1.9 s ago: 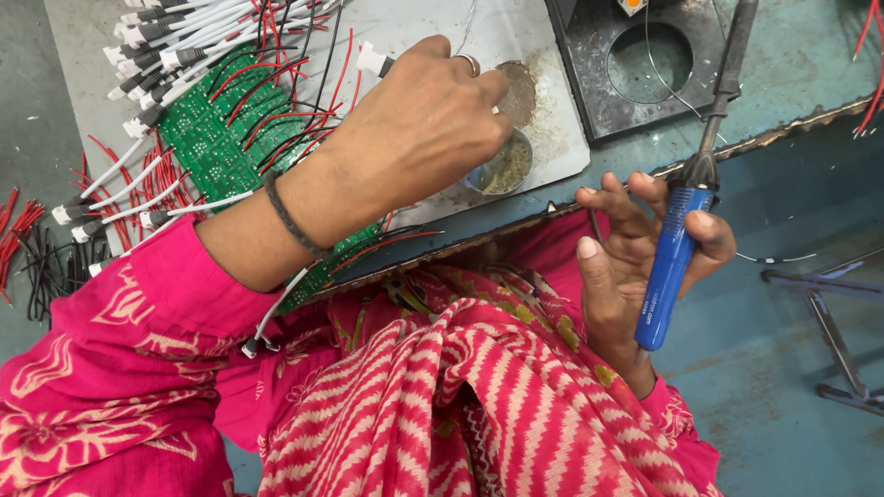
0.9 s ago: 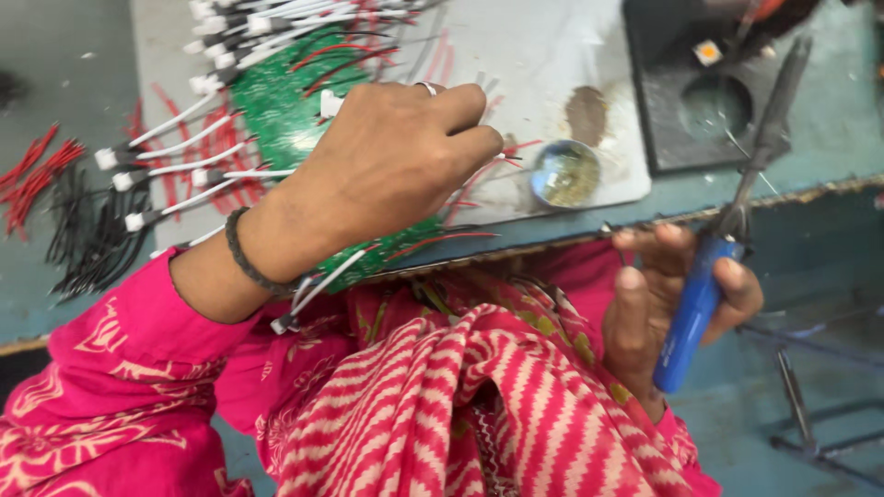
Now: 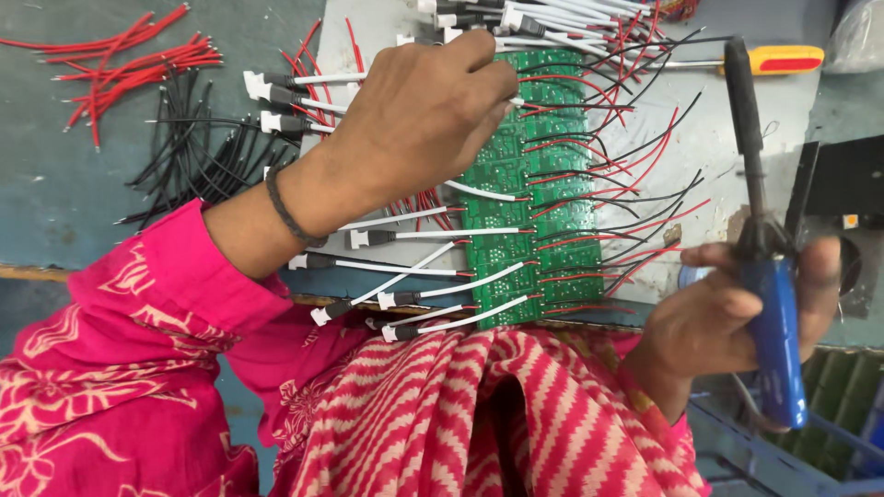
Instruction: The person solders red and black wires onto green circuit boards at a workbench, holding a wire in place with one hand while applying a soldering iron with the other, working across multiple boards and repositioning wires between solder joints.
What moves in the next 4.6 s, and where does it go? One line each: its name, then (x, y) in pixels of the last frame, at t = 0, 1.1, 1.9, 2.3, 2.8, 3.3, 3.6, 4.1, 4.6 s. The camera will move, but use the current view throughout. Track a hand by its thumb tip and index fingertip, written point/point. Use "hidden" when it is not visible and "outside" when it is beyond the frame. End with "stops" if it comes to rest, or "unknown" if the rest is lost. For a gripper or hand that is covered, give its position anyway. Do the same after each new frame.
blue-handled soldering iron: (767, 262) (829, 292) (872, 322) (825, 293) (830, 291) outside outside (781, 262) (721, 240)
white cable with connector: (514, 102) (369, 145) (354, 141) (351, 140) (351, 140) (353, 140) (359, 140) (377, 148) (380, 151)
left hand: (501, 109)/(497, 91) (501, 170)/(481, 163) (489, 172)/(472, 160) (488, 171)/(471, 159) (489, 169)/(469, 159) (490, 168)/(470, 158) (500, 169)/(478, 156) (481, 169)/(489, 156) (482, 173)/(488, 161)
right hand: (756, 303)/(831, 251) (883, 303)/(839, 279) outside (842, 287)/(842, 282) (848, 280)/(846, 270) outside outside (827, 279)/(821, 257) (751, 243)/(758, 232)

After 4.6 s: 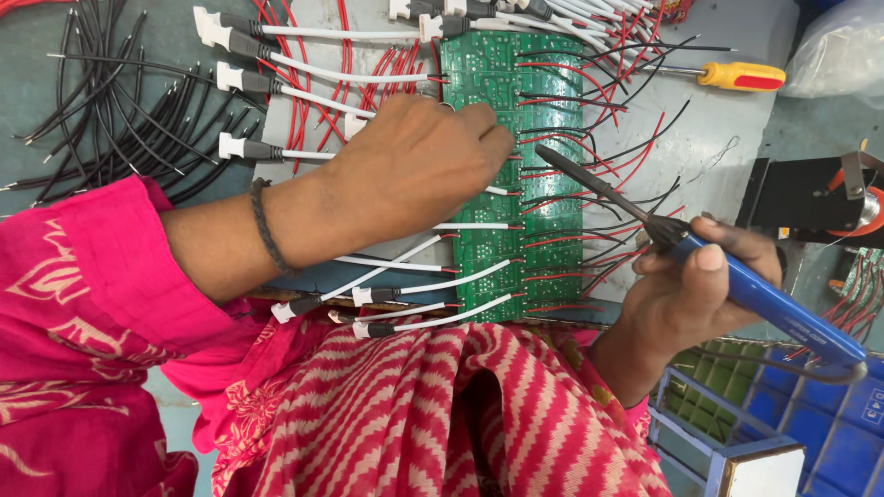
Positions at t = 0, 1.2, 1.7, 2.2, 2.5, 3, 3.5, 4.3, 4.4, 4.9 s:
blue-handled soldering iron: (688, 246) (679, 247) (682, 248) (665, 243) (681, 245) (678, 244) (664, 243) (732, 259) (757, 266) (810, 319)
white cable with connector: (355, 126) (356, 127) (357, 127) (357, 127) (357, 127) (357, 128) (357, 127) (358, 128) (358, 127) (336, 128)
left hand: (466, 161)/(474, 149) (468, 163)/(475, 150) (468, 163)/(476, 147) (470, 162)/(473, 150) (469, 163)/(474, 149) (470, 162)/(474, 148) (471, 162)/(474, 151) (473, 164)/(476, 150) (472, 163)/(475, 149) (444, 171)/(453, 158)
right hand: (717, 251)/(719, 241) (698, 251)/(709, 235) (699, 250)/(719, 239) (683, 247)/(697, 235) (703, 252)/(722, 240) (698, 251)/(723, 238) (684, 247)/(694, 233) (764, 268)/(779, 253) (790, 280)/(802, 262) (838, 326)/(846, 319)

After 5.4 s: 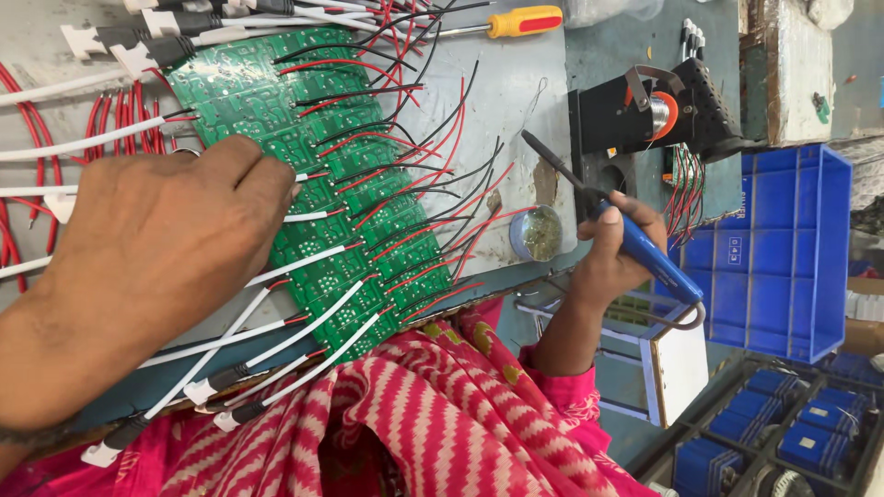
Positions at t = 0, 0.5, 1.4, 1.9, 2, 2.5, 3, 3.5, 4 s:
blue-handled soldering iron: (608, 213) (602, 208) (657, 211) (553, 204) (542, 207) (525, 203) (518, 207) (510, 207) (508, 208)
white cable with connector: (61, 204) (62, 203) (92, 208) (130, 189) (132, 189) (144, 183) stops
left hand: (267, 197)/(244, 201) (253, 202)/(242, 199) (306, 182)/(271, 173) (315, 169)/(294, 156) (313, 170)/(298, 156) (320, 164)/(301, 146) (322, 166)/(301, 150) (325, 168)/(305, 151) (331, 172)/(307, 152)
right hand: (613, 209)/(623, 201) (606, 206)/(615, 198) (685, 208)/(664, 205) (581, 211)/(581, 188) (565, 211)/(570, 192) (547, 207)/(557, 187) (532, 209)/(547, 187) (524, 208)/(541, 188) (524, 209)/(536, 190)

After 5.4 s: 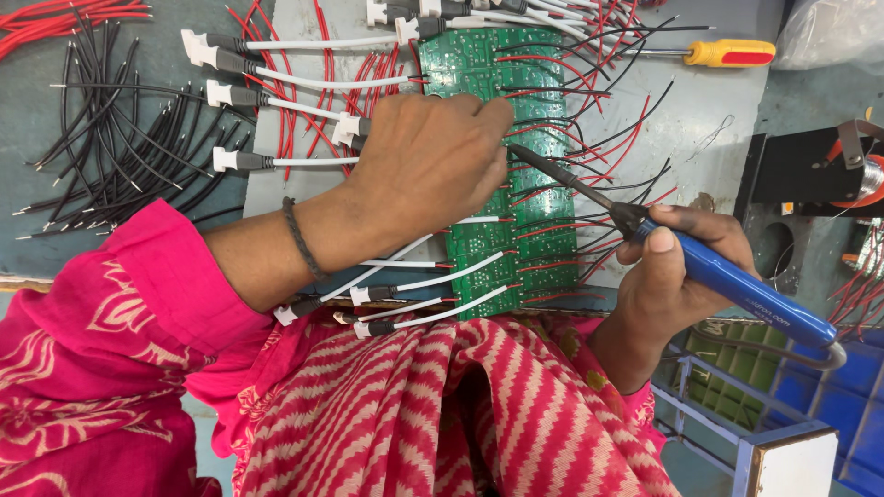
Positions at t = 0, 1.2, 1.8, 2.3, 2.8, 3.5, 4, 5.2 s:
blue-handled soldering iron: (651, 232) (672, 223) (650, 221) (680, 214) (733, 201) (693, 196) (682, 193) (672, 207)
white cable with connector: (354, 131) (354, 131) (357, 130) (356, 129) (364, 126) stops
right hand: (668, 231)/(670, 225) (703, 225)/(705, 214) (676, 220)/(677, 209) (713, 214)/(711, 205) (780, 195)/(742, 193) (733, 189)/(723, 184) (718, 187)/(721, 182) (701, 203)/(701, 198)

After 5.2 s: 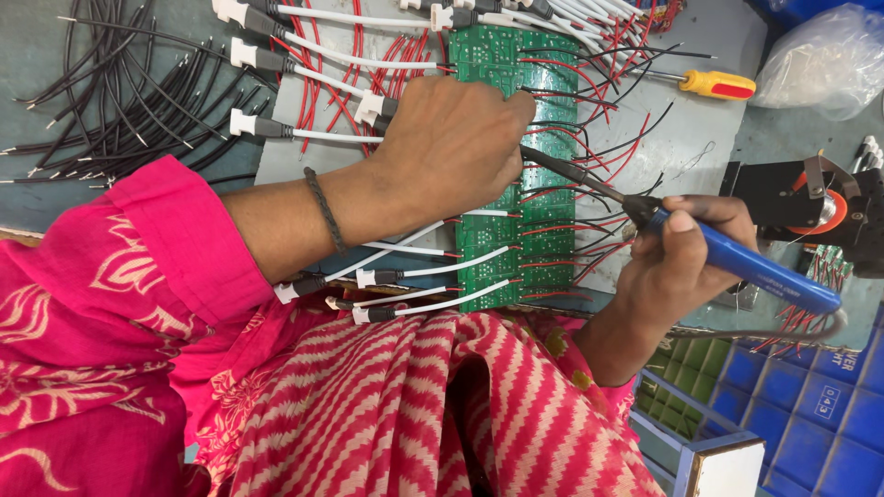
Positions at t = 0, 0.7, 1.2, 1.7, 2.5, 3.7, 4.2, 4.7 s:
blue-handled soldering iron: (660, 220) (673, 225) (669, 225) (671, 230) (657, 230) (661, 229) (774, 273) (760, 259)
white cable with connector: (376, 110) (374, 110) (372, 111) (371, 110) (362, 110) (363, 109) (348, 111) (341, 107)
left hand: (504, 144)/(495, 123) (503, 145)/(493, 125) (501, 146)/(491, 125) (501, 147)/(490, 129) (500, 145)/(480, 128) (499, 145)/(479, 127) (498, 152)/(470, 130) (493, 153)/(462, 133)
right hand: (688, 217)/(686, 214) (705, 222)/(700, 219) (700, 224)/(702, 220) (704, 234)/(703, 226) (686, 231)/(685, 224) (692, 223)/(688, 224) (824, 283)/(805, 278) (794, 254)/(773, 254)

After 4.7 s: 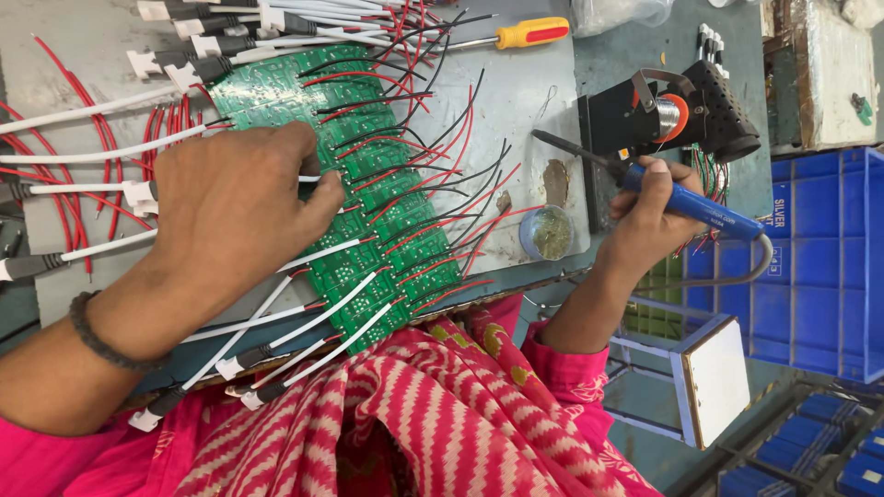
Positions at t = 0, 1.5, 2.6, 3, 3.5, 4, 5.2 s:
blue-handled soldering iron: (637, 178) (678, 177) (518, 190) (534, 196) (525, 197) (506, 205) (542, 194)
white cable with connector: (141, 197) (157, 199) (182, 210) (185, 210) (183, 212) (179, 212) (173, 210)
left hand: (338, 179)/(298, 171) (336, 174)/(302, 165) (348, 181)/(318, 175) (348, 181)/(321, 171) (347, 183)/(319, 173) (345, 184)/(315, 175) (341, 185)/(306, 175)
right hand: (661, 164)/(647, 169) (710, 166)/(689, 166) (544, 174)/(541, 175) (566, 175)/(564, 174) (552, 180)/(554, 175) (536, 189)/(530, 190) (572, 181)/(570, 181)

